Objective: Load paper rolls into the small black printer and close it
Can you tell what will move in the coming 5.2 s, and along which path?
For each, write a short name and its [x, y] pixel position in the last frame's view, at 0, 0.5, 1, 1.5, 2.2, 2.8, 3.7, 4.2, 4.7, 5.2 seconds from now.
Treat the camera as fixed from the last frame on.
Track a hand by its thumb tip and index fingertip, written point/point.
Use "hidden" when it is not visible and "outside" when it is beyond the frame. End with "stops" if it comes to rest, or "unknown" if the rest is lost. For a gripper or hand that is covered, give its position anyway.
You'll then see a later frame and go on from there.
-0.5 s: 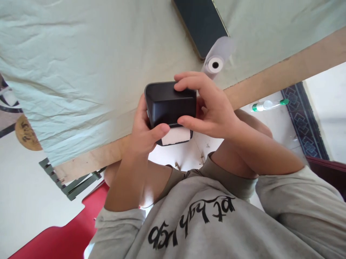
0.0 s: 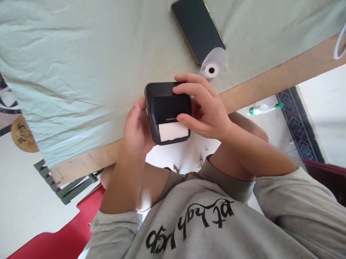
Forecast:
small black printer: [169, 112] [170, 112] [172, 109] [175, 98] [172, 101] [173, 96] [173, 97] [173, 99] stops
thin paper roll with wide black core: [173, 131] [171, 131] [174, 121] [175, 113] [224, 79] [258, 56] [255, 59] stops
thick paper roll with narrow core: [210, 71] [210, 71] [210, 71] [210, 71] [210, 71] [210, 71] [221, 68] [213, 83] [213, 75] [195, 96]
left hand: [136, 99]/[160, 95] [144, 97]/[157, 103] [153, 103]/[162, 100] [156, 104]/[167, 95] [157, 106]/[164, 96] [155, 104]/[165, 97] [156, 104]/[164, 97] [155, 103]/[165, 98] [157, 104]/[165, 98] [157, 106]/[165, 100]
right hand: [178, 115]/[170, 92] [178, 123]/[174, 95] [193, 104]/[194, 105] [185, 102]/[175, 99] unknown

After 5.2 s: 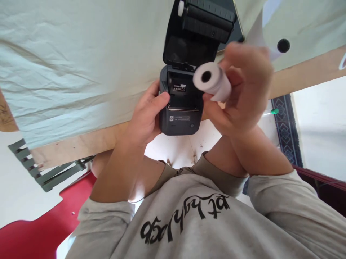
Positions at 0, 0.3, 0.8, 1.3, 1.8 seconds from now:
small black printer: [183, 85] [182, 89] [182, 82] [185, 95] [183, 97]
thick paper roll with narrow core: [212, 81] [190, 85] [179, 104] [185, 119] [185, 123]
left hand: [168, 88]/[175, 85] [169, 88]/[174, 84] [170, 97]/[175, 85] [182, 116]/[171, 81] [174, 103]/[171, 80]
right hand: [205, 93]/[213, 52] [192, 97]/[182, 92] [183, 122]/[186, 126] [241, 67]/[245, 28] [186, 112]/[183, 68]

